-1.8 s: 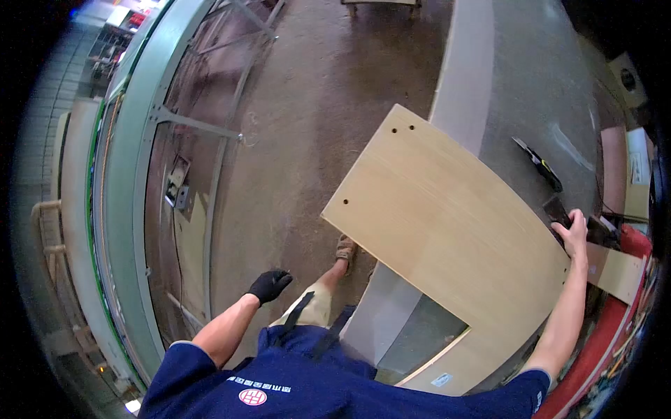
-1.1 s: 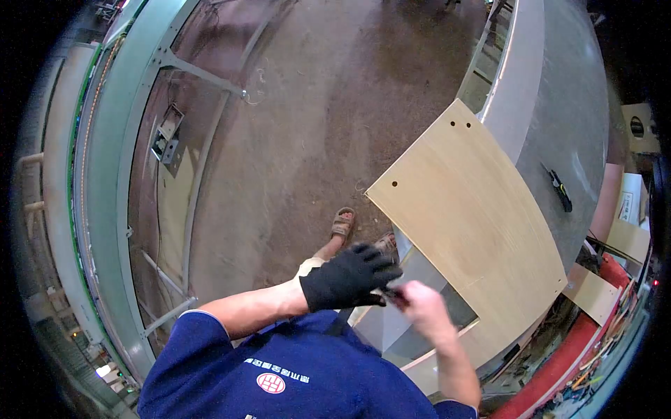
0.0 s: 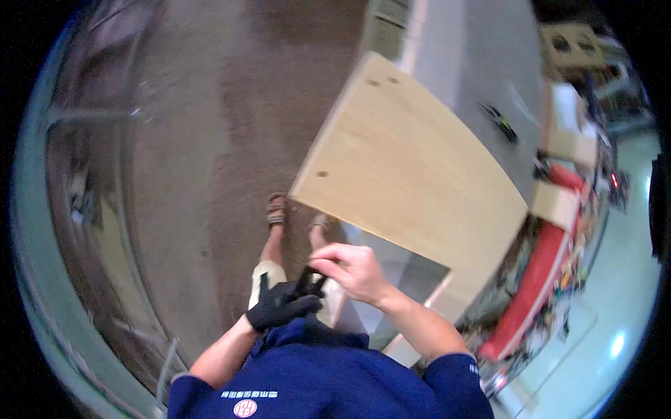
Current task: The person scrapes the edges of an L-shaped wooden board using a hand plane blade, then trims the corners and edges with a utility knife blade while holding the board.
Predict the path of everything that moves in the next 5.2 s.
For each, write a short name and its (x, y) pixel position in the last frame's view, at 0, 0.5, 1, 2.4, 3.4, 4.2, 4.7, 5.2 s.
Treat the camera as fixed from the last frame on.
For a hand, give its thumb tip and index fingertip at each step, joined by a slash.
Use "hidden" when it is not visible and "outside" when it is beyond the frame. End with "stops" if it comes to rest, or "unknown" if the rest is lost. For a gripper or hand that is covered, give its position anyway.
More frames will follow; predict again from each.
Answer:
L-shaped wooden board: (440, 183) (440, 183) (447, 203) (434, 211) (424, 220) stops
dark slotted hand plane blade: (308, 284) (278, 245) (250, 185) (229, 227) (263, 228) (263, 227) (262, 225) (266, 220)
left hand: (313, 303)/(319, 295) (294, 257)/(299, 258) (259, 195)/(263, 204) (243, 240)/(247, 245) (273, 229)/(286, 226) (272, 228)/(286, 226) (276, 227)/(286, 227) (280, 223)/(286, 231)
right hand: (315, 265)/(313, 260) (409, 210)/(413, 197) (422, 114)/(451, 102) (412, 128)/(439, 115) (406, 134)/(427, 118) stops

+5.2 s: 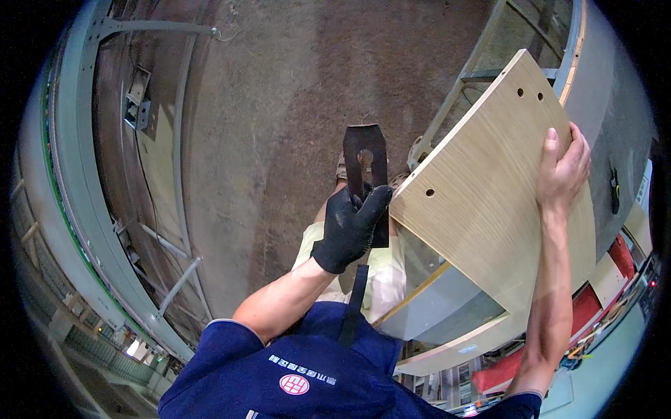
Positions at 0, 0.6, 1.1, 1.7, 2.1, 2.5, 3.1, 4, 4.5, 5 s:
dark slotted hand plane blade: (366, 182) (363, 184) (362, 186) (369, 185) (355, 175) (360, 200) (364, 198) (370, 228) (374, 230) (390, 224)
left hand: (384, 191)/(386, 202) (377, 192)/(386, 198) (376, 196)/(385, 198) (386, 194)/(386, 195) (367, 185)/(370, 177) (368, 209)/(360, 198) (375, 207)/(363, 194) (370, 233)/(370, 222) (393, 230)/(390, 219) (403, 216)/(393, 205)

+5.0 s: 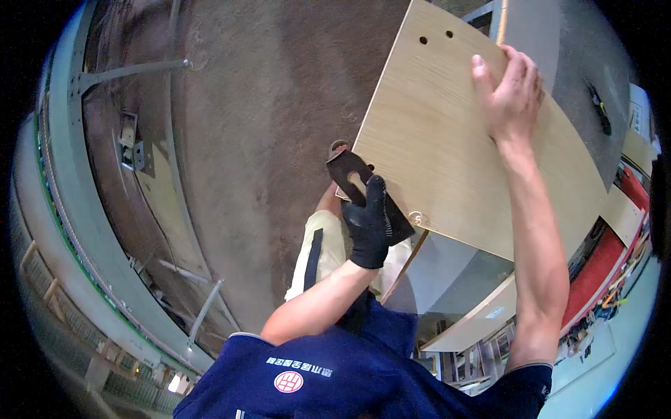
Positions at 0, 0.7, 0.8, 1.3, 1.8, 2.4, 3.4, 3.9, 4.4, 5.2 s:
L-shaped wooden board: (482, 173) (460, 185) (458, 185) (434, 182) (423, 177) (436, 179) (443, 193) (357, 240) (387, 314) (400, 340)
dark slotted hand plane blade: (365, 194) (295, 228) (296, 228) (314, 234) (323, 227) (361, 237) (386, 251) (372, 294) (412, 328) (419, 347)
left hand: (374, 182)/(365, 175) (291, 219)/(302, 213) (295, 223)/(306, 218) (317, 232)/(325, 229) (325, 220)/(321, 216) (366, 232)/(359, 222) (391, 248)/(377, 237) (370, 294)/(361, 286) (417, 330)/(411, 320) (415, 352)/(415, 342)
right hand: (477, 61)/(506, 47) (521, 184)/(552, 171) (517, 169)/(551, 152) (506, 123)/(523, 97) (504, 122)/(520, 97) (502, 125)/(521, 101) (465, 125)/(492, 95) (344, 183)/(338, 137) (337, 318)/(316, 306) (367, 344)/(347, 348)

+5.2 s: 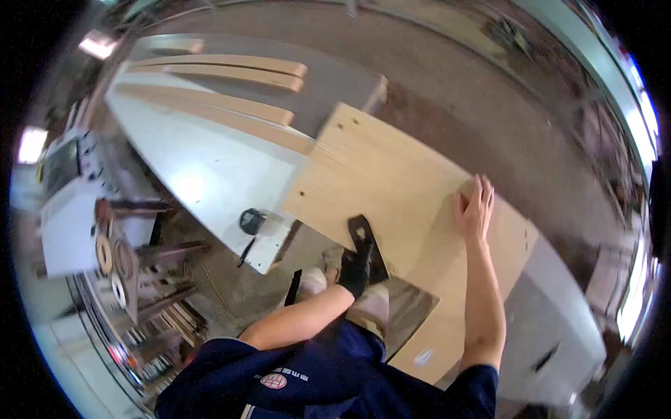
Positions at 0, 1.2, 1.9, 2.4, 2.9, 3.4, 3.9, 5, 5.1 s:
L-shaped wooden board: (425, 225) (432, 234) (450, 241) (445, 239) (445, 239) (444, 239) hidden (449, 238) (448, 237)
dark slotted hand plane blade: (367, 245) (399, 264) (412, 281) (386, 281) (398, 268) (407, 266) (416, 267) (407, 273) (408, 271)
left hand: (371, 240)/(370, 239) (405, 267)/(404, 270) (416, 279)/(416, 283) (402, 290)/(399, 286) (410, 278)/(408, 280) (417, 273)/(409, 271) (424, 281)/(422, 283) (409, 298)/(410, 295) (408, 296)/(410, 294)
right hand: (461, 194)/(479, 178) (508, 249)/(527, 242) (494, 281)/(514, 269) (494, 282)/(514, 270) unknown

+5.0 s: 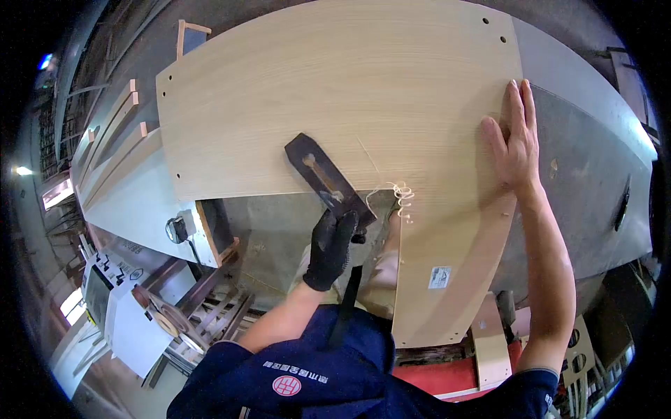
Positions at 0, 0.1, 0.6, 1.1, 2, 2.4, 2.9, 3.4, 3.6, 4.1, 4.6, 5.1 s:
L-shaped wooden board: (356, 94) (356, 94) (348, 102) (348, 102) (354, 98) (357, 104) (376, 103) (393, 97) (398, 96) (409, 108) (423, 122) (435, 140)
dark slotted hand plane blade: (329, 180) (335, 176) (297, 185) (365, 189) (402, 159) (392, 185) (390, 189) (406, 195) (390, 208) (401, 210) (405, 270) (390, 283)
left hand: (353, 214)/(359, 207) (354, 210)/(362, 204) (312, 233)/(326, 223) (353, 230)/(363, 219) (395, 194)/(400, 200) (385, 206)/(384, 210) (400, 201)/(395, 214) (411, 211)/(401, 216) (396, 220)/(389, 229) (416, 223)/(404, 220) (418, 280)/(411, 259) (400, 296)/(392, 296)
right hand: (487, 117)/(514, 84) (487, 117)/(513, 83) (380, 246)/(379, 229) (427, 200)/(459, 166) (414, 143)/(439, 92) (489, 183)/(530, 155) (489, 201)/(524, 178) (492, 201)/(525, 176) (503, 213)/(531, 193) (472, 310)/(465, 315) (472, 309)/(465, 317) (458, 333)/(457, 328)

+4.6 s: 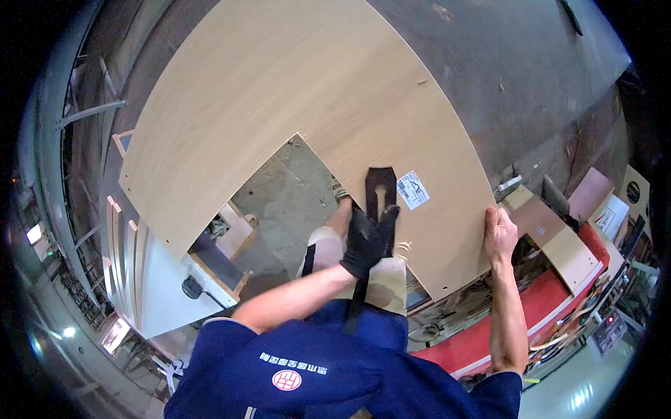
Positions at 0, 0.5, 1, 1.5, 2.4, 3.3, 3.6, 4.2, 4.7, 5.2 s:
L-shaped wooden board: (278, 73) (299, 76) (306, 80) (303, 79) (262, 71) stops
dark slotted hand plane blade: (381, 207) (381, 230) (382, 227) (420, 277) (351, 272) (473, 60) (467, 40) stops
black and yellow utility knife: (570, 17) (570, 17) (570, 17) (570, 17) (570, 17) (570, 17) (570, 17) (561, 4) (513, 112) (390, 323)
left hand: (395, 207)/(376, 192) (394, 236)/(390, 242) (397, 226)/(397, 237) (434, 280)/(426, 284) (355, 283)/(362, 283) (489, 59)/(468, 45) (538, 25)/outside (567, 22)/(563, 12) (522, 162)/(495, 128) (407, 327)/(396, 327)
right hand: (489, 207)/(493, 223) (500, 245)/(501, 241) (499, 253)/(486, 240) (499, 254)/(483, 242) (466, 295)/(466, 290) (514, 274)/(521, 271) (541, 121)/(562, 115) (535, 100)/(555, 94) (538, 104)/(563, 98) (491, 289)/(510, 269)

